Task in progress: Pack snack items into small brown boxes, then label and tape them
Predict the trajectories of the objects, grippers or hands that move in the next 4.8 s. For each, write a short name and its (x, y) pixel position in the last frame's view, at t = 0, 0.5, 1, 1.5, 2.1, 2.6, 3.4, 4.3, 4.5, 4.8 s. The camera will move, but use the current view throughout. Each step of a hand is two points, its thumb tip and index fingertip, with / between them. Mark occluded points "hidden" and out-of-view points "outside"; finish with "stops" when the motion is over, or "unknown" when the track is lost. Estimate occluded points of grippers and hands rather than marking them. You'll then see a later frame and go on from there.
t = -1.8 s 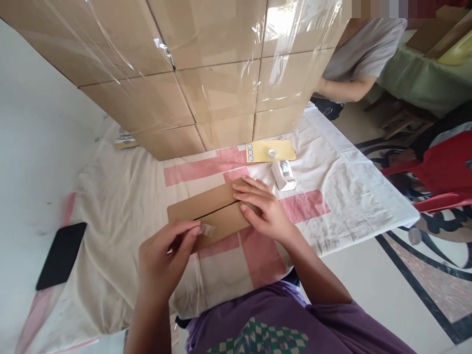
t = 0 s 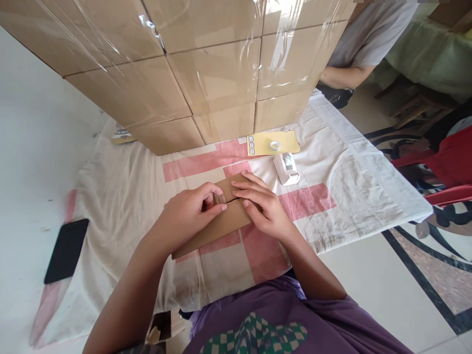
small brown cardboard box: (212, 216) (212, 216) (213, 216) (210, 209) (217, 210) (217, 208) (205, 214) stops
piece of clear tape: (220, 200) (220, 197) (222, 202) (221, 201) (192, 207) stops
left hand: (224, 205)/(220, 200) (223, 201)/(220, 191) (222, 197)/(219, 203) (232, 232)/(222, 203) (227, 228)/(224, 205) (228, 227)/(225, 206) (201, 236)/(196, 213) (198, 239)/(192, 215) stops
right hand: (245, 201)/(231, 197) (244, 202)/(231, 197) (246, 201)/(230, 196) (245, 200)/(230, 196) (258, 134)/(250, 133) (255, 138)/(252, 140) (258, 206)/(259, 207) (248, 210)/(247, 214) (251, 208)/(251, 212) (259, 139)/(262, 143)

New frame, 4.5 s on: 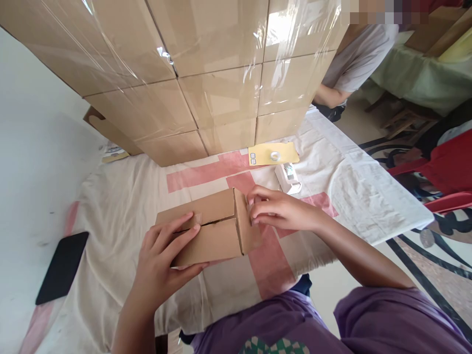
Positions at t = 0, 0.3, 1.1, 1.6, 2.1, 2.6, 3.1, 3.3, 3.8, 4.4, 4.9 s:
small blue-edged white label: hidden hidden hidden hidden hidden hidden hidden (251, 220) (250, 224) (239, 225) (236, 224)
left hand: (204, 253)/(198, 228) (203, 252)/(198, 227) (201, 249)/(199, 224) (211, 247)/(212, 224) (198, 249)/(194, 223) (194, 249)/(190, 224) (201, 250)/(198, 225) (201, 251)/(199, 227) (196, 250)/(196, 226) (185, 250)/(182, 226) (185, 254)/(177, 227)
right hand: (258, 218)/(258, 222) (260, 151)/(263, 154) (292, 142)/(292, 141) (288, 141)/(288, 143) (264, 212)/(255, 211) (255, 230)/(242, 220) (256, 233)/(240, 217) (260, 240)/(244, 218) (262, 243)/(249, 225) (245, 229)/(243, 220) (239, 221)/(240, 219)

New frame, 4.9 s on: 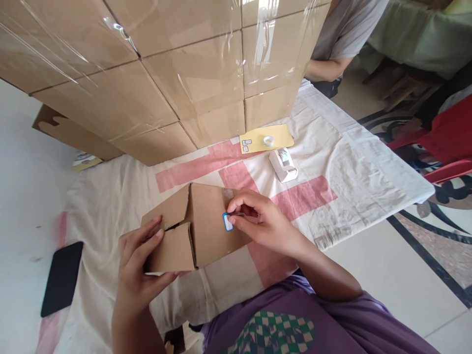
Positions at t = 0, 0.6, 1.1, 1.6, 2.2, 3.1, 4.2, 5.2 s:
small brown cardboard box: (193, 227) (194, 227) (214, 221) (210, 221) (210, 221) (210, 221) (216, 220) (217, 216)
small blue-edged white label: (228, 222) (233, 222) (267, 214) (237, 242) (249, 251) (213, 223) (228, 231) (260, 213)
left hand: (179, 255)/(165, 231) (183, 253)/(166, 230) (220, 243)/(217, 222) (222, 241)/(226, 248) (237, 247)/(247, 248) (204, 224)/(209, 223) (219, 233)/(224, 230) (206, 208)/(201, 194)
right hand: (231, 219)/(231, 216) (237, 215)/(240, 219) (272, 214)/(275, 201) (245, 246)/(245, 233) (248, 265)/(244, 267) (273, 158)/(276, 166) (245, 236)/(239, 218) (264, 217)/(258, 216)

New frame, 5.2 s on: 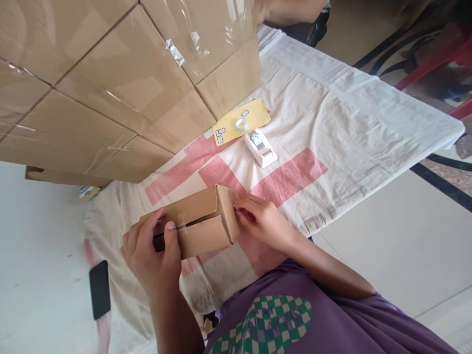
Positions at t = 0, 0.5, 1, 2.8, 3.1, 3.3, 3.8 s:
small brown cardboard box: (193, 222) (197, 222) (197, 221) (275, 39) (275, 36) (270, 36) (267, 37)
small blue-edged white label: (235, 209) (235, 211) (234, 208) hidden hidden hidden (274, 43)
left hand: (170, 222)/(164, 208) (171, 222)/(165, 206) (173, 220)/(149, 202) unknown
right hand: (239, 213)/(233, 213) (248, 227)/(231, 201) (247, 242)/(231, 211) (266, 63)/(298, 7) (265, 62)/(296, 7) (265, 60)/(291, 4) (256, 100)/(253, 97)

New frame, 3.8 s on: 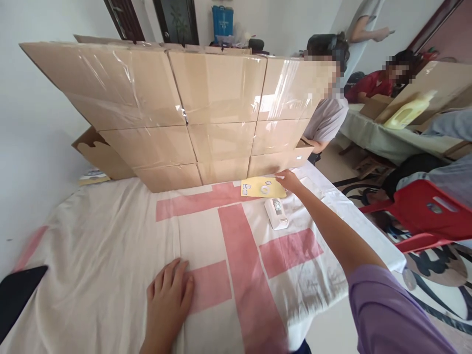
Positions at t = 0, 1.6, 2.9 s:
right hand: (277, 178)/(275, 176) (267, 179)/(268, 177) (255, 179)/(258, 177)

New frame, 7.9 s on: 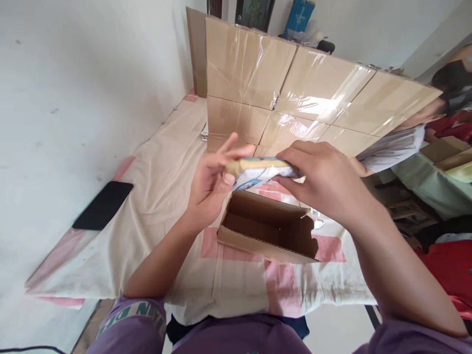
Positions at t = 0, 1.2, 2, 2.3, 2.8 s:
colorful snack packet: (260, 171) (264, 226) hidden hidden hidden
left hand: (233, 177)/(236, 166) (240, 223)/(255, 190) (235, 213)/(238, 214) (229, 218)/(240, 218) (272, 260)/(283, 228)
right hand: (278, 173)/(276, 165) (315, 274)/(296, 238) (298, 243)/(303, 228) (298, 241)/(304, 223) (303, 239)/(298, 233)

